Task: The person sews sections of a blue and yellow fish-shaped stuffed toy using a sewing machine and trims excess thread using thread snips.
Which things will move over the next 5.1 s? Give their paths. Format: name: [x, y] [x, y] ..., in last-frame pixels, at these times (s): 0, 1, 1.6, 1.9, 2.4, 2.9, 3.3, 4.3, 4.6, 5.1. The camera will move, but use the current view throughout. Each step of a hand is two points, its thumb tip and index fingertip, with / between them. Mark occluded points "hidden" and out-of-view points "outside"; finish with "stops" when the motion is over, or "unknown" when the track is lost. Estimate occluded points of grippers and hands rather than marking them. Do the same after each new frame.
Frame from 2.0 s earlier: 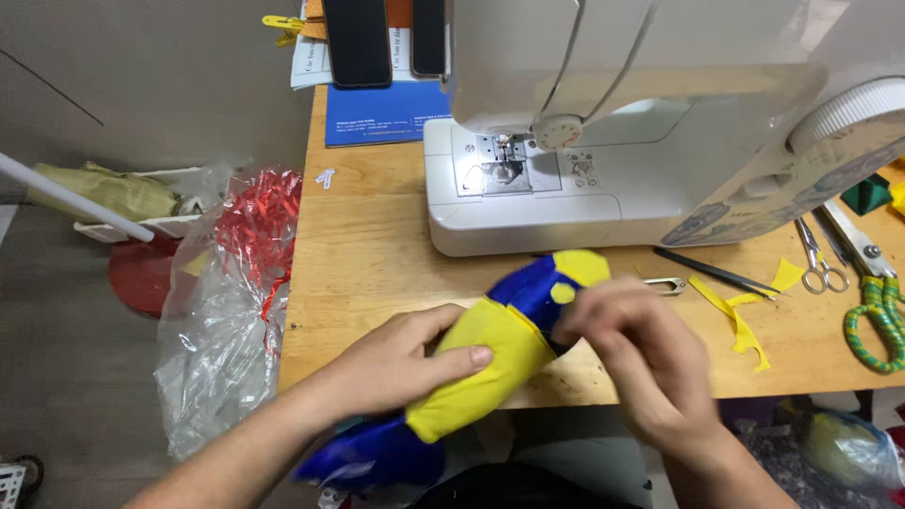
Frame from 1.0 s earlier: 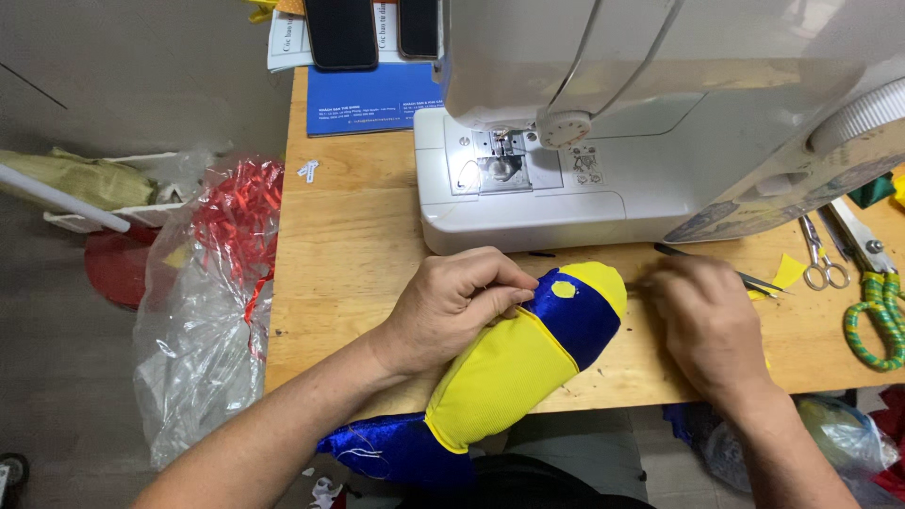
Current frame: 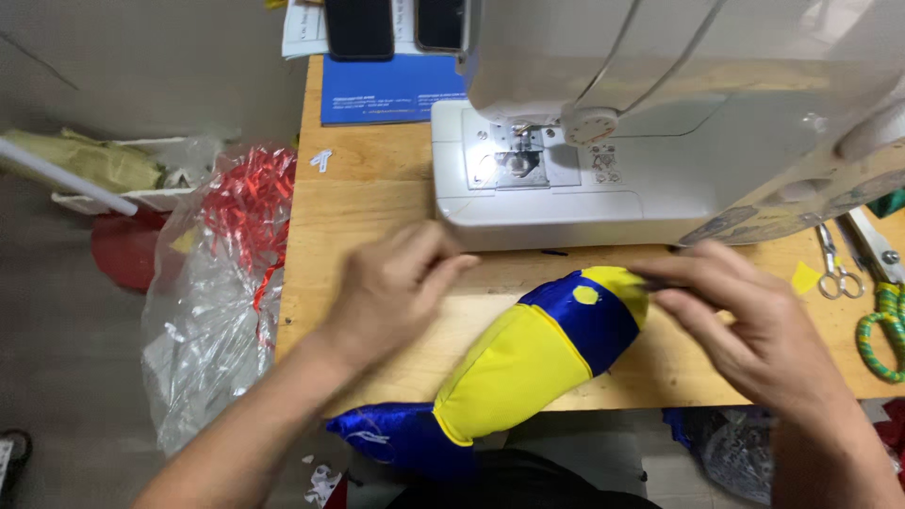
blue and yellow stuffed fish toy: [509, 368] [498, 351] [504, 329] [540, 289] [554, 278] [546, 322] [548, 428] [571, 388] [575, 382] [581, 393]
metal thread snips: [659, 286] [736, 310] stops
left hand: [462, 261]/[449, 261] [164, 385]/[175, 404] [448, 443]/[428, 422] [264, 435]/[273, 429] [355, 416]/[362, 410] [354, 382]/[297, 279] [478, 417]/[485, 335] [429, 419]/[440, 352] [377, 364]/[387, 360] [375, 362]/[378, 367]
right hand: [657, 299]/[633, 266] [539, 369]/[520, 313] [557, 331]/[552, 276] [582, 308]/[586, 259] [598, 300]/[607, 255] [598, 341]/[607, 308] [589, 437]/[590, 310] [554, 200]/[549, 221] [627, 170]/[621, 182] [651, 180]/[645, 192]

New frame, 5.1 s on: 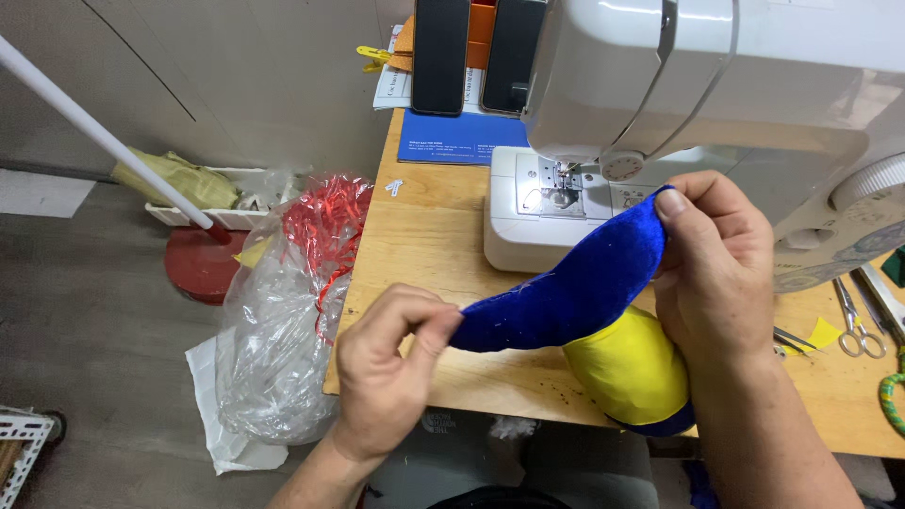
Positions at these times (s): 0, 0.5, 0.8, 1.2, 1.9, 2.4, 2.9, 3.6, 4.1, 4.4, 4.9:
blue and yellow stuffed fish toy: [608, 336] [596, 336] [518, 371] [476, 321] [485, 259] [498, 163] [502, 161] [516, 164] [521, 160] [516, 161] [463, 234]
left hand: [446, 314]/[448, 318] [527, 402]/[497, 267] [537, 371]/[539, 301] [500, 317]/[537, 293] [497, 275]/[505, 268] [498, 181]/[506, 190] [487, 216]/[502, 198] [507, 270]/[527, 197] [515, 253]/[539, 194] [511, 267]/[528, 208] [496, 290]/[508, 272]
right hand: [668, 199]/[663, 208] [666, 193]/[663, 202] [664, 230]/[648, 229] [607, 298]/[650, 256] [608, 282]/[626, 256] [578, 269]/[570, 244] [585, 259]/[580, 261] [600, 253]/[595, 253] [605, 254]/[596, 254] [554, 277]/[543, 219] [556, 320]/[541, 281]

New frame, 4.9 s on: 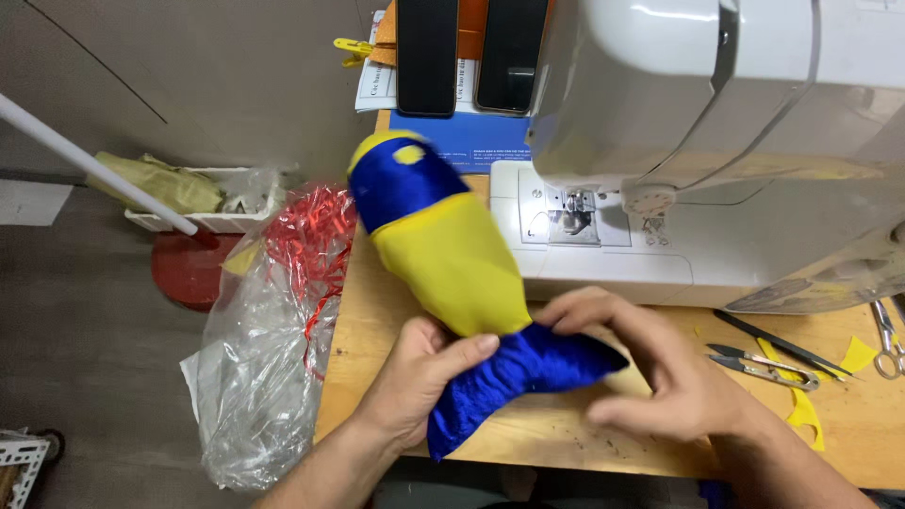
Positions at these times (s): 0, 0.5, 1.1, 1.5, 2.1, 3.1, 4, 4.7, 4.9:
blue and yellow stuffed fish toy: [460, 276] [484, 323] [482, 318] [460, 328] [484, 345] [484, 361] [477, 362] [495, 379] [518, 343]
left hand: [500, 345]/[513, 316] [506, 378]/[501, 364] [499, 399]/[500, 391] [499, 398]/[496, 376] [532, 400]/[548, 340] [531, 399]/[531, 384] [505, 403]/[525, 362] [462, 404]/[529, 372] [522, 359]/[584, 344]
right hand: [573, 390]/[553, 337] [524, 381]/[504, 353] [519, 397]/[496, 376] [544, 394]/[533, 338] [571, 435]/[574, 383] outside [608, 490]/[566, 407] [610, 417]/[584, 389] [658, 406]/[640, 374]

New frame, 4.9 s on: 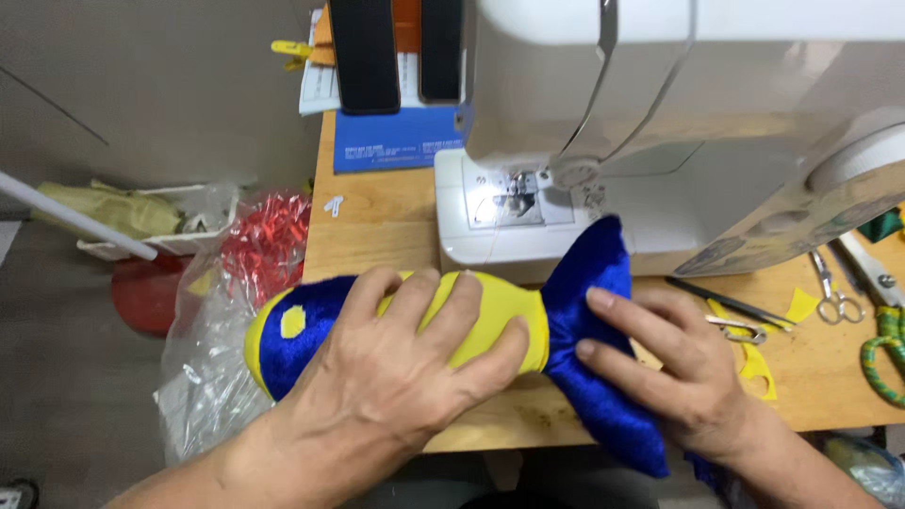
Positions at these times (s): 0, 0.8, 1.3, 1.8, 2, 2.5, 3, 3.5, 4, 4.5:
blue and yellow stuffed fish toy: [460, 328] [458, 208] [458, 200] [459, 195] [455, 197] [457, 199] [469, 194] [462, 192] stops
left hand: [460, 342]/[516, 319] [482, 214]/[491, 223] [455, 219]/[488, 217] [468, 220]/[510, 194] [473, 224]/[510, 189] [466, 233]/[512, 195] [468, 240]/[520, 186] [477, 209]/[506, 192] [481, 200]/[509, 188] [473, 194]/[510, 183]
right hand: [600, 373]/[582, 344] [566, 244]/[544, 206] [564, 232]/[539, 180] [608, 189]/[584, 185] [616, 166]/[620, 153] [612, 167]/[613, 136] [582, 240]/[552, 198] [576, 236]/[551, 202] [576, 245]/[555, 205] [581, 237]/[553, 202]

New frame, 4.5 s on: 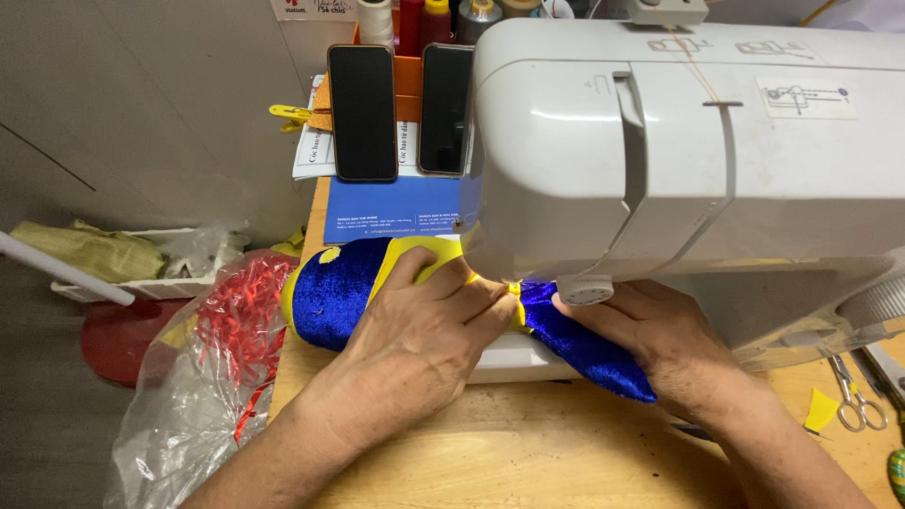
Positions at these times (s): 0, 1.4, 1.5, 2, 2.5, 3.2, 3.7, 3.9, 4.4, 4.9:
blue and yellow stuffed fish toy: [458, 297] [456, 293] [456, 292] [460, 292] [461, 289] [461, 276] [460, 276] [458, 273] [458, 263] [454, 258]
left hand: [472, 309]/[514, 299] [486, 302]/[516, 302] [482, 301]/[517, 302] [481, 310]/[517, 309] [503, 312]/[518, 313] [489, 298]/[519, 297] [487, 297]/[510, 299] [484, 298]/[510, 296] [471, 280]/[504, 288] [471, 278]/[504, 283]
right hand: [588, 344]/[558, 306] [556, 358]/[555, 307] [557, 357]/[553, 304] [577, 346]/[562, 312] [581, 351]/[568, 310] [581, 336]/[567, 283] [578, 330]/[563, 306] [582, 329]/[563, 299] [583, 330]/[568, 289] [613, 318]/[574, 298]

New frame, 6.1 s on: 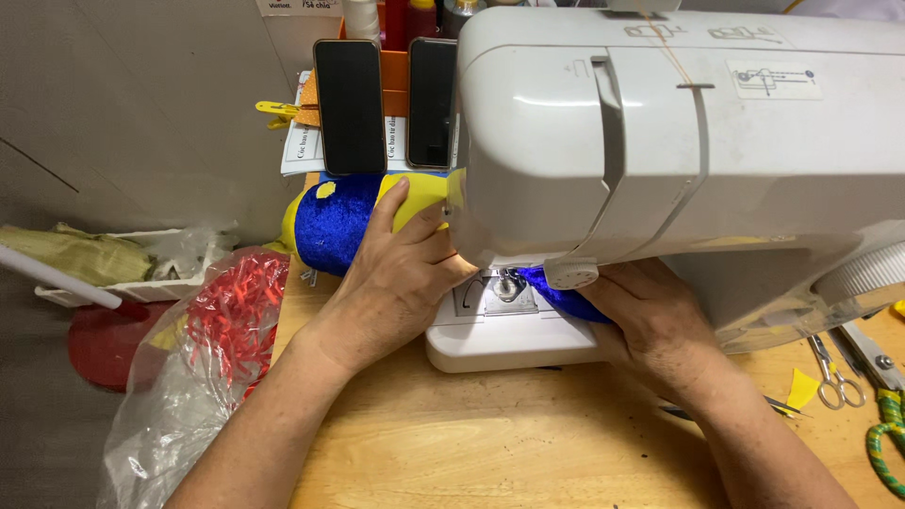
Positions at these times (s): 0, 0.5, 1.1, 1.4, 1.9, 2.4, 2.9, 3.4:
blue and yellow stuffed fish toy: [441, 232] [439, 220] [437, 222] [435, 224] [422, 228] [425, 233] [422, 233] [435, 215]
left hand: [449, 251]/[464, 272] [447, 251]/[468, 250] [446, 252]/[456, 262] [440, 256]/[455, 267] [551, 367]/[571, 318] [605, 345]/[612, 297] [587, 329]/[586, 323] [545, 337]/[554, 338]
right hand: [590, 304]/[559, 274] [588, 305]/[560, 270] [593, 304]/[564, 271] [620, 289]/[600, 270] [613, 204]/[592, 180] [594, 193]/[580, 178] [573, 201]/[569, 193] [591, 236]/[584, 230]

